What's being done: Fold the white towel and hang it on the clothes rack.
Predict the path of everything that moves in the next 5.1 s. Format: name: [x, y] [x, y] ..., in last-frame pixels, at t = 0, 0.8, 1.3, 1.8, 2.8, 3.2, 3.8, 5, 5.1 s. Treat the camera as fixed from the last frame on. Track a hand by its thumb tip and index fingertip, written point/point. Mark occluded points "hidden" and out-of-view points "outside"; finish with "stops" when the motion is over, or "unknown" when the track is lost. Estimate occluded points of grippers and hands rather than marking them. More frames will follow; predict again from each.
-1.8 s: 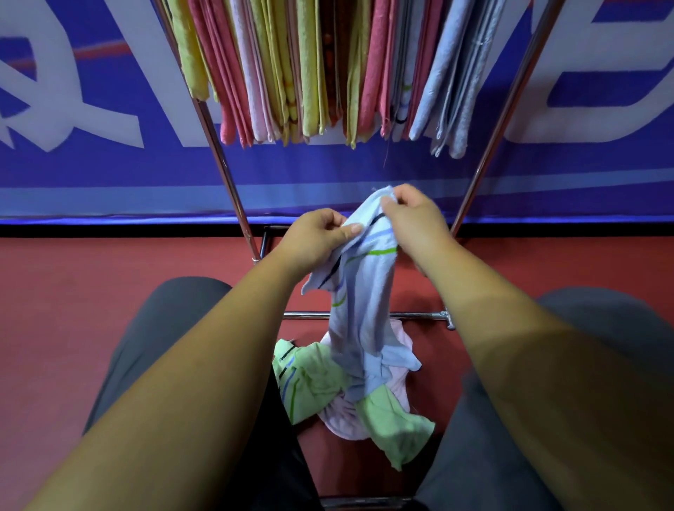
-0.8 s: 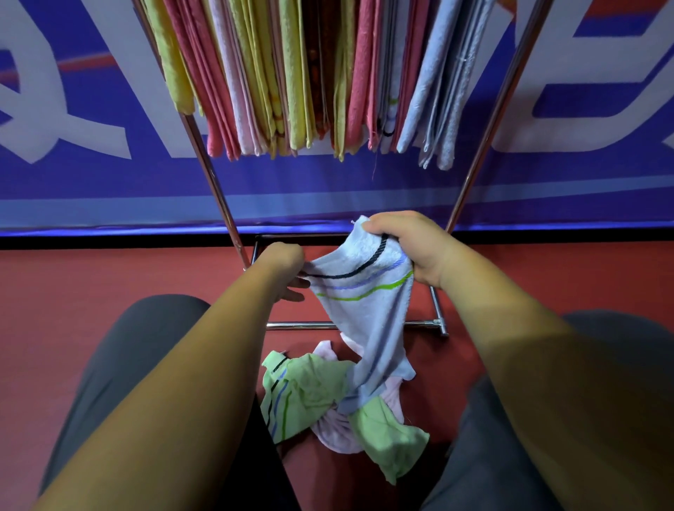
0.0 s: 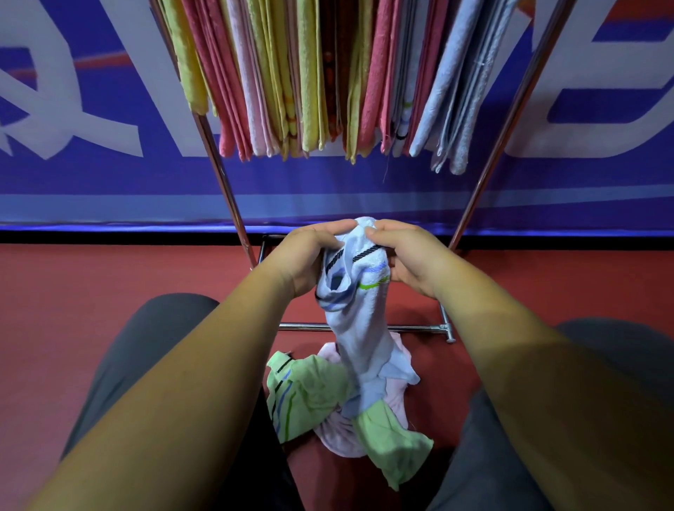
white striped towel: [361, 321] [355, 324] [356, 322] [359, 321] [387, 290] [399, 207] [385, 130] [399, 163] [399, 165]
left hand: [339, 250]/[357, 230] [354, 245]/[359, 250] [357, 232]/[363, 232] [358, 231]/[366, 228] [341, 218]/[324, 226] [348, 25]/outside outside outside outside
right hand: [365, 234]/[360, 236] [365, 239]/[370, 246] [360, 234]/[362, 245] [363, 227]/[370, 223] [436, 176]/[445, 174] outside outside outside outside

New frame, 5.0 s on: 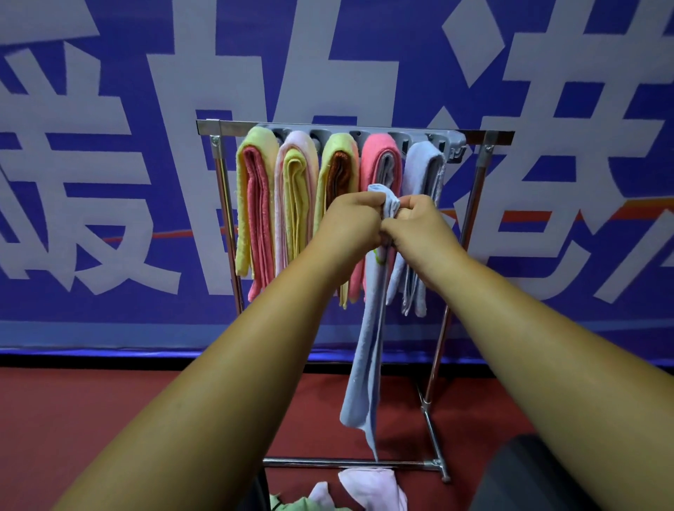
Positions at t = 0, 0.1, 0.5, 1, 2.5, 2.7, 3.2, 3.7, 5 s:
white striped towel: [371, 321] [371, 322] [366, 316] [366, 335] [355, 351] [355, 340] [359, 341] [356, 340] [364, 348]
left hand: [376, 227]/[389, 215] [382, 216]/[385, 209] [374, 236]/[362, 227] [373, 261]/[381, 259] [353, 399]/[354, 398] [363, 388]/[358, 387] [325, 354]/[321, 358] [343, 345]/[341, 340] [348, 372]/[345, 366]
right hand: [378, 231]/[383, 211] [378, 227]/[386, 212] [392, 214]/[387, 206] [411, 204]/[393, 210] [363, 338]/[369, 326] [359, 339]/[367, 320] [385, 357]/[387, 335] [384, 377]/[403, 387] [378, 350]/[372, 356]

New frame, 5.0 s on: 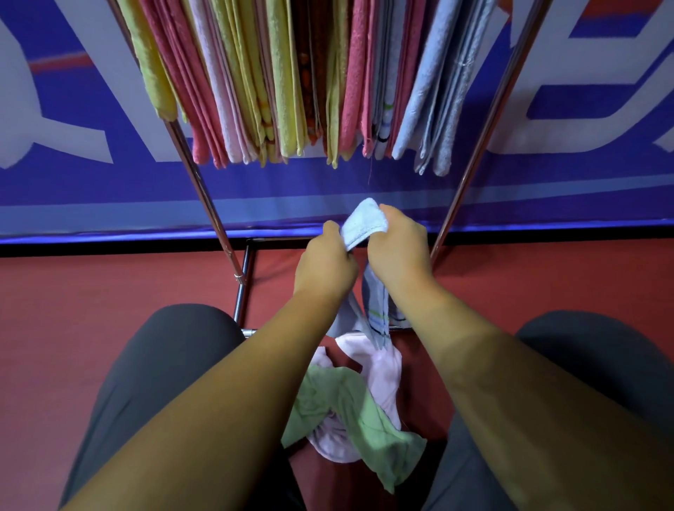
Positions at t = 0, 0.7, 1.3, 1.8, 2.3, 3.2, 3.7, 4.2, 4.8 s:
white striped towel: [363, 221] [417, 84] outside outside outside outside outside outside outside
left hand: [342, 252]/[338, 245] [371, 100]/[363, 106] outside outside outside outside [378, 47]/outside [395, 62]/[426, 39] [396, 81]/[389, 49]
right hand: [382, 223]/[373, 231] [477, 107]/[440, 85] outside outside outside [490, 2]/[488, 17] [480, 58]/[489, 67] [462, 68]/[455, 71] [457, 68]/[454, 74]

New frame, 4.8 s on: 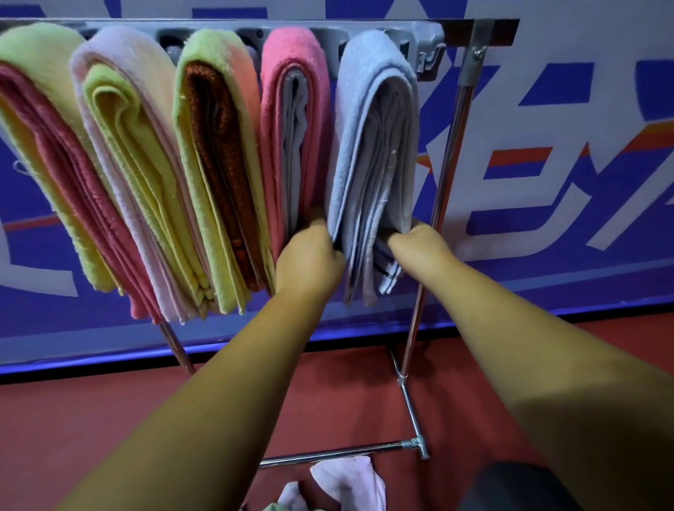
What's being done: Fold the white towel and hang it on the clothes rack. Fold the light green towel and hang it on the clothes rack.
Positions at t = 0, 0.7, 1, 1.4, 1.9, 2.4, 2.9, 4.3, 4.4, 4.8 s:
white striped towel: [369, 79] [327, 273] stops
light green towel: [276, 508] [276, 508] [276, 508] [276, 508] outside outside outside outside outside outside
left hand: [328, 246]/[321, 219] [337, 335]/[330, 342] [322, 400]/[325, 407] [316, 508]/outside outside [310, 495]/[311, 477] [325, 442]/[327, 463] [277, 412]/[266, 426] [271, 410]/[251, 426] [256, 412]/[234, 415]
right hand: [382, 229]/[382, 231] [379, 336]/[390, 326] [360, 383]/[359, 387] [338, 487]/[345, 498] outside outside [334, 421]/[321, 433] [322, 375]/[324, 385] [340, 359]/[340, 374] [390, 341]/[386, 358]

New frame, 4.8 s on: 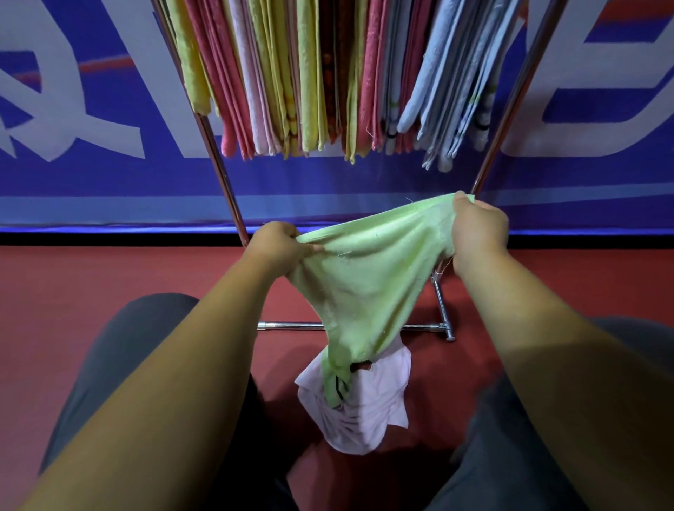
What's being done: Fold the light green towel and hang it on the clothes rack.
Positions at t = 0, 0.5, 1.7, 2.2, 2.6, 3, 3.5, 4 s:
light green towel: [365, 290] [361, 298] [351, 318] [353, 317] [358, 295] [365, 279] [377, 237] [427, 97]
left hand: [322, 247]/[301, 249] [328, 247]/[339, 247] [347, 249]/[351, 249] [344, 244]/[345, 232] [350, 248]/[350, 240] [346, 228]/[325, 225] [344, 90]/[350, 85] outside
right hand: [457, 193]/[451, 208] [392, 210]/[396, 225] [361, 259]/[358, 265] [364, 248]/[355, 256] [381, 219]/[364, 220] [412, 204]/[393, 197] [464, 107]/[450, 112] outside

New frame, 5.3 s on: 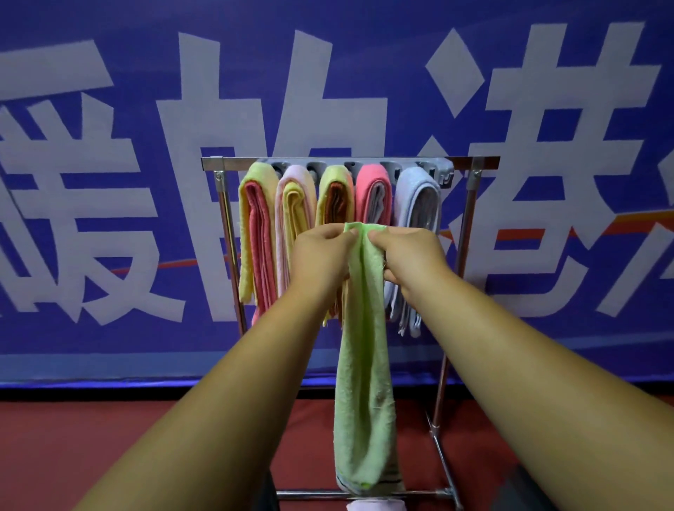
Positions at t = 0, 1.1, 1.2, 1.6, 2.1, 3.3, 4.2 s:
light green towel: [364, 353] [368, 337] [369, 331] [369, 348] [373, 343] [376, 378] [383, 385]
left hand: [356, 232]/[364, 233] [365, 289]/[353, 268] [373, 297]/[368, 279] [383, 289]/[385, 292] [360, 283]/[366, 285] [373, 383]/[374, 385] [373, 449]/[376, 445]
right hand: [369, 236]/[367, 238] [388, 244]/[382, 240] [391, 236]/[382, 231] [401, 236]/[390, 235] [392, 304]/[367, 318] [382, 340]/[381, 338] [402, 338]/[399, 336]

